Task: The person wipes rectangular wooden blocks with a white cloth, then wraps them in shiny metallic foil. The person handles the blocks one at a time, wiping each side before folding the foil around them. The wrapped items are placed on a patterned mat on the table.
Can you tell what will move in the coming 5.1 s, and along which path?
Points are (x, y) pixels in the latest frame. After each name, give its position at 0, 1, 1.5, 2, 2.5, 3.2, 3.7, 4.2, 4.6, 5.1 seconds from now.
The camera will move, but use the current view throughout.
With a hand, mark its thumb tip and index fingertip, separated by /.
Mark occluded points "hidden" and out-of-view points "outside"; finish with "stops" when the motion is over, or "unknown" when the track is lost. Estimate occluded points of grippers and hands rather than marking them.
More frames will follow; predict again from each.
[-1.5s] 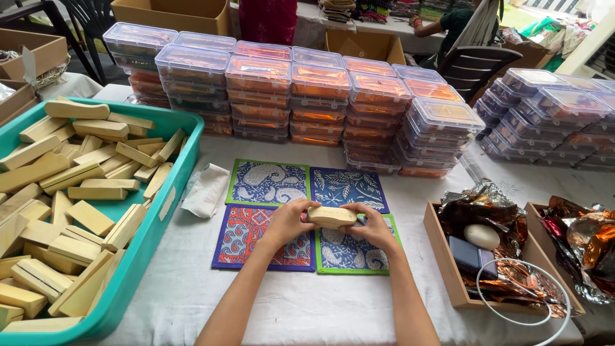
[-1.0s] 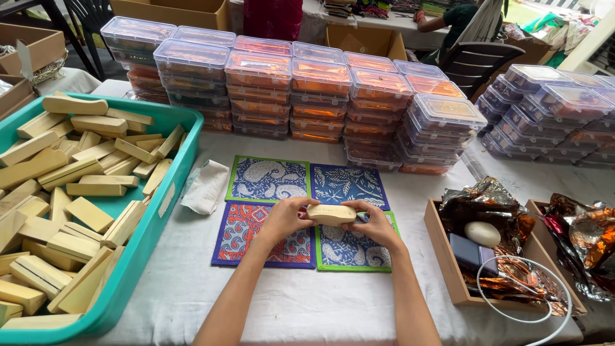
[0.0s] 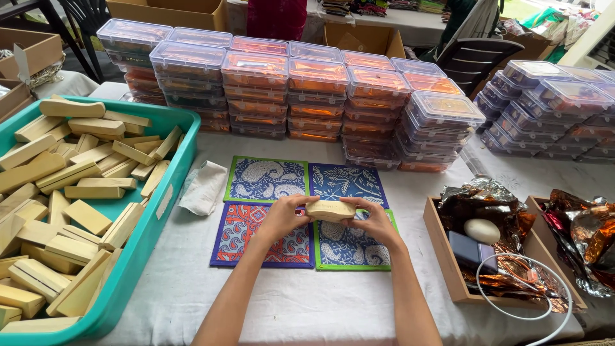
pale wooden block: (331, 210) (342, 205) (342, 205) (342, 205) (342, 205) (342, 205) (342, 205) (342, 205) (342, 205) (334, 206)
copper and silver foil sheet: (483, 202) (483, 202) (500, 195) (498, 190) (499, 190) (502, 190) (508, 192) (533, 156) (437, 62) (294, 128)
cream egg-shaped stone: (482, 231) (482, 231) (482, 231) (482, 231) (476, 222) (495, 220) (506, 226) (500, 225) (504, 227) (509, 232)
left hand: (314, 221)/(320, 198) (369, 184)/(364, 180) (474, 198)/(471, 196) (487, 198)/(482, 198) (481, 205)/(481, 198) (491, 190)/(488, 192) (508, 186)/(507, 186) (537, 134)/(527, 136) (459, 91)/(452, 89) (329, 172)/(328, 158)
right hand: (341, 227)/(339, 200) (407, 204)/(409, 193) (435, 226)/(446, 211) (509, 211)/(515, 209) (466, 223)/(494, 226) (481, 221)/(512, 220) (492, 228)/(519, 234) (489, 227)/(516, 224) (476, 215)/(504, 209) (338, 205)/(345, 174)

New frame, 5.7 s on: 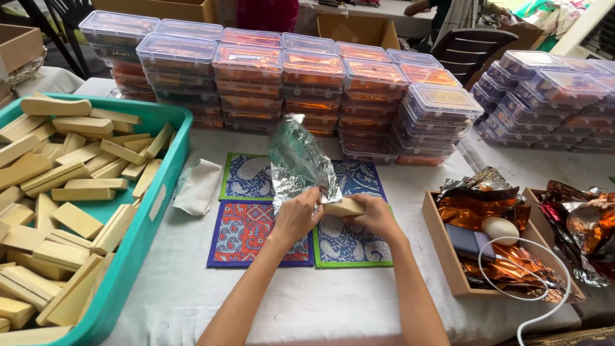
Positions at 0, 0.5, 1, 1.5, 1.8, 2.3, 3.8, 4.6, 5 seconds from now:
pale wooden block: (341, 207) (369, 180) (338, 194) (333, 210) (336, 211) (326, 220) (332, 213) (337, 210) (338, 211)
copper and silver foil sheet: (300, 165) (316, 194) (314, 179) (303, 186) (306, 182) (319, 186) (319, 186) (328, 188) (327, 187)
left hand: (321, 206)/(316, 195) (338, 226)/(327, 221) (327, 225)/(318, 197) (319, 219)/(326, 199) (321, 226)/(322, 204) (316, 218)/(304, 208) (321, 226)/(318, 198) (333, 244)/(330, 232) (330, 224)/(325, 220)
right hand: (343, 223)/(346, 200) (358, 193)/(374, 178) (334, 209)/(338, 188) (332, 225)/(330, 203) (330, 225)/(330, 199) (331, 234)/(330, 204) (339, 227)/(337, 202) (339, 226)/(337, 202) (340, 238)/(334, 195)

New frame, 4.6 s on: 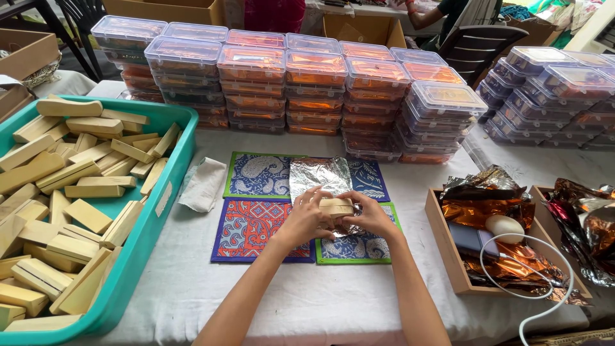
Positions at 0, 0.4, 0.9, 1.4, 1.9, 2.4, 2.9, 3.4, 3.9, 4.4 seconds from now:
copper and silver foil sheet: (321, 183) (320, 182) (322, 177) (324, 178) (321, 180) (319, 195) (318, 197) (319, 194) (321, 197) (324, 198)
left hand: (333, 241)/(330, 229) (330, 221)/(325, 217) (311, 217)/(311, 205) (315, 225)/(316, 203) (314, 207)/(315, 197) (313, 206)/(308, 205) (291, 227)/(299, 190) (316, 206)/(312, 190) (318, 206)/(308, 189) (333, 224)/(326, 210)
right hand: (339, 223)/(338, 199) (339, 235)/(334, 192) (340, 221)/(336, 194) (341, 217)/(339, 193) (343, 206)/(339, 197) (345, 203)/(348, 213) (345, 203)/(342, 204) (345, 203)/(341, 206) (346, 201)/(343, 208) (348, 200)/(346, 201)

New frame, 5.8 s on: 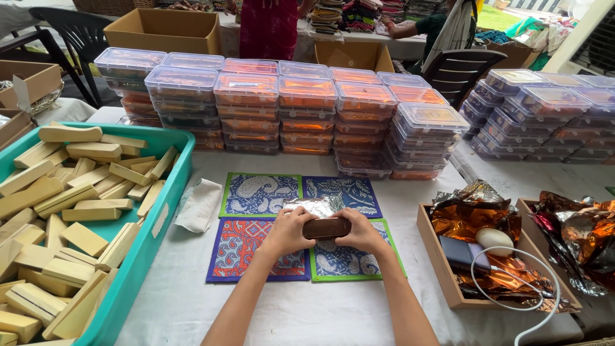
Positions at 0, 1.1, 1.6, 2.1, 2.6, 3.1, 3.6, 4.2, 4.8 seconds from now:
copper and silver foil sheet: (320, 217) (317, 220) (319, 219) (321, 218) (315, 223) (330, 229) (328, 230) (315, 224) (323, 225)
left hand: (313, 242)/(316, 220) (295, 216)/(288, 212) (310, 224)/(297, 193) (311, 223)/(301, 191) (293, 219)/(290, 198) (321, 244)/(321, 221) (317, 228)/(317, 220) (294, 213)/(295, 201) (313, 231)/(309, 214)
right hand: (337, 242)/(331, 220) (338, 245)/(332, 219) (338, 246)/(333, 220) (335, 223)/(352, 190) (334, 224)/(334, 218) (337, 225)/(334, 217) (336, 232)/(333, 220) (339, 224)/(336, 218) (339, 222)/(336, 217)

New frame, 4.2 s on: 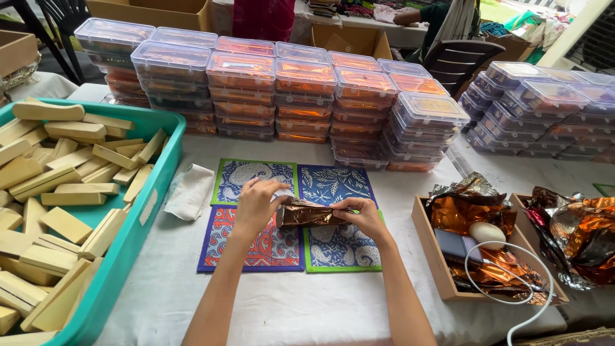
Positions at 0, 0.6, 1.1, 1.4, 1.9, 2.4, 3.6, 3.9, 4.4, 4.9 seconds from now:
copper and silver foil sheet: (309, 213) (319, 214) (313, 212) (314, 212) (323, 214) (325, 217) (327, 215) (321, 215) (316, 215) (313, 210)
left hand: (289, 202)/(291, 189) (307, 221)/(304, 204) (291, 204)/(282, 184) (279, 193)/(272, 181) (314, 222)/(314, 207) (314, 218)/(312, 208) (315, 214)/(310, 206) (313, 213)/(309, 204) (306, 215)/(306, 204) (300, 205)/(298, 199)
right hand: (334, 214)/(332, 208) (334, 212)/(332, 207) (335, 211)/(332, 206) (336, 211)/(333, 206) (335, 211)/(332, 207) (335, 208)/(335, 206) (333, 213)/(336, 189) (334, 218)/(332, 203) (333, 216)/(333, 203) (328, 209)/(328, 199)

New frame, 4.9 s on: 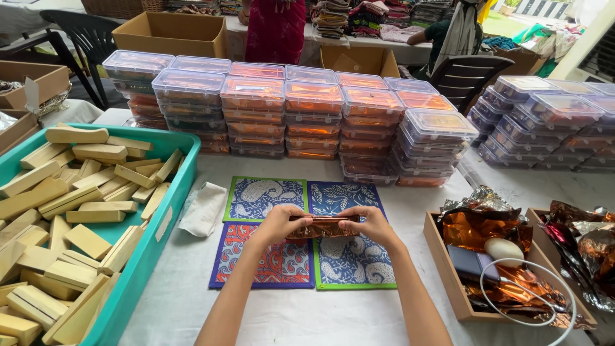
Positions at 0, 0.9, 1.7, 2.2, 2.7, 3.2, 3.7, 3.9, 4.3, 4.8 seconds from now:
copper and silver foil sheet: (324, 227) (307, 186) (312, 184) stops
white cloth: (202, 209) (202, 209) (202, 209) (236, 186) (322, 225) (311, 218) (318, 224) (320, 219) (304, 205) (362, 208)
left hand: (311, 222)/(310, 216) (297, 182)/(293, 184) (256, 171)/(252, 166) (239, 192)/(235, 181) (302, 205)/(301, 201) (313, 215)/(306, 201) (317, 210)/(313, 205) (312, 210)/(305, 203) (305, 194)/(308, 190) (348, 214)/(344, 191)
right hand: (339, 225)/(339, 215) (323, 185)/(325, 184) (331, 172)/(333, 170) (326, 199)/(327, 188) (334, 209)/(330, 208) (335, 208)/(330, 204) (324, 219)/(322, 203) (333, 217)/(329, 198) (350, 205)/(348, 195) (377, 202)/(353, 195)

